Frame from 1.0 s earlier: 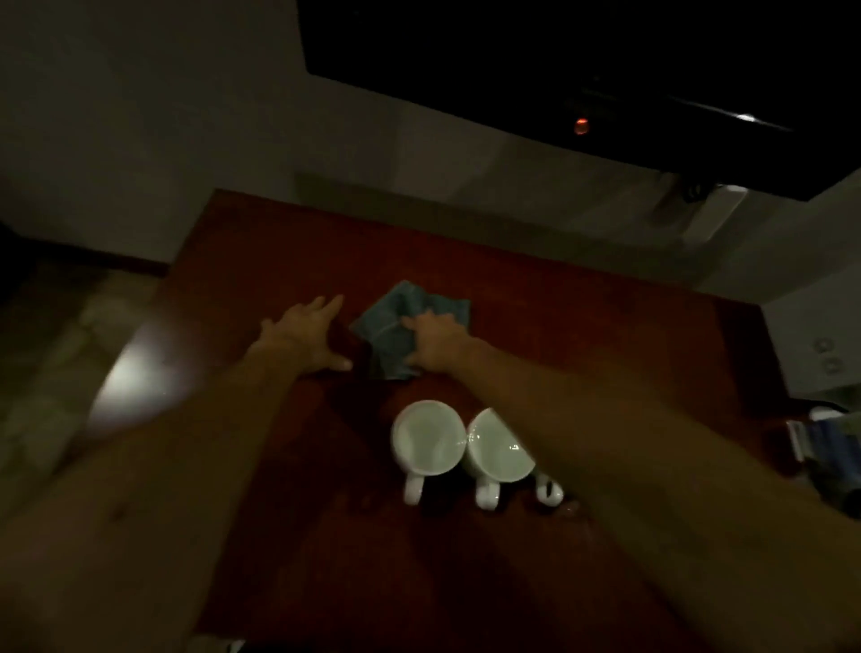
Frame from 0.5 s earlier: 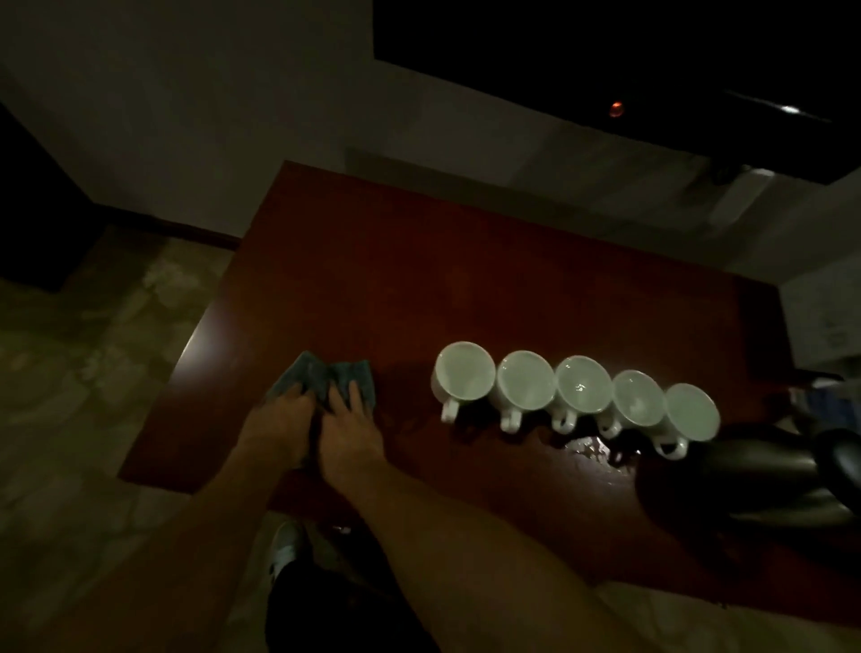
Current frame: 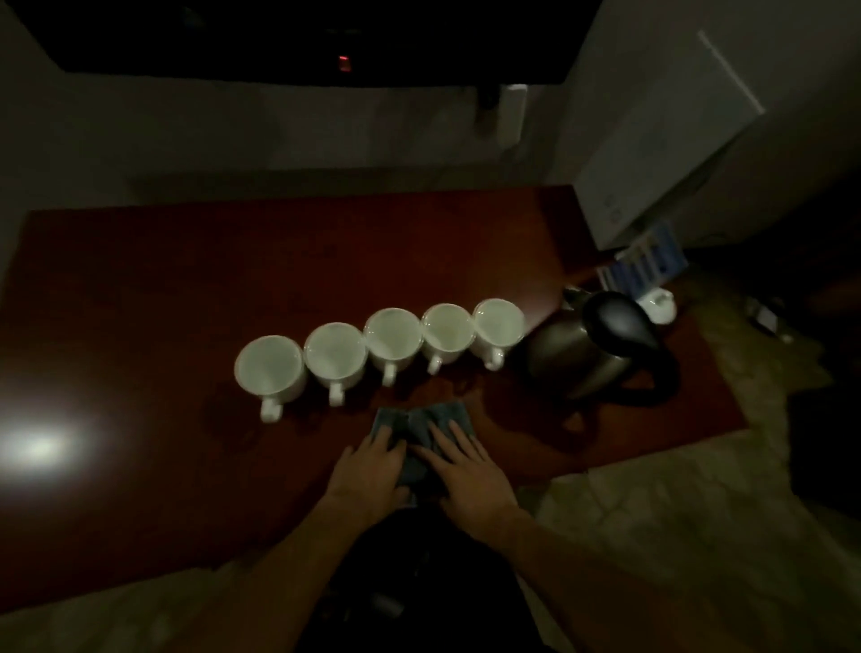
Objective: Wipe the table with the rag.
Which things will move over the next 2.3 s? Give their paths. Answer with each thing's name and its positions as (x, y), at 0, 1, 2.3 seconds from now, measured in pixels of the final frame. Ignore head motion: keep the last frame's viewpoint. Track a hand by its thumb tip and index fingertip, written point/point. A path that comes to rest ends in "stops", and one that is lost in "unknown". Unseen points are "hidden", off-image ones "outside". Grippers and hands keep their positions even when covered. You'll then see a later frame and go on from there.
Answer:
blue-green rag: (421, 436) (487, 432) (675, 377)
left hand: (421, 485)/(419, 436) (476, 474)/(477, 422) (593, 460)/(597, 426)
right hand: (434, 483)/(419, 436) (486, 472)/(485, 423) (653, 397)/(656, 350)

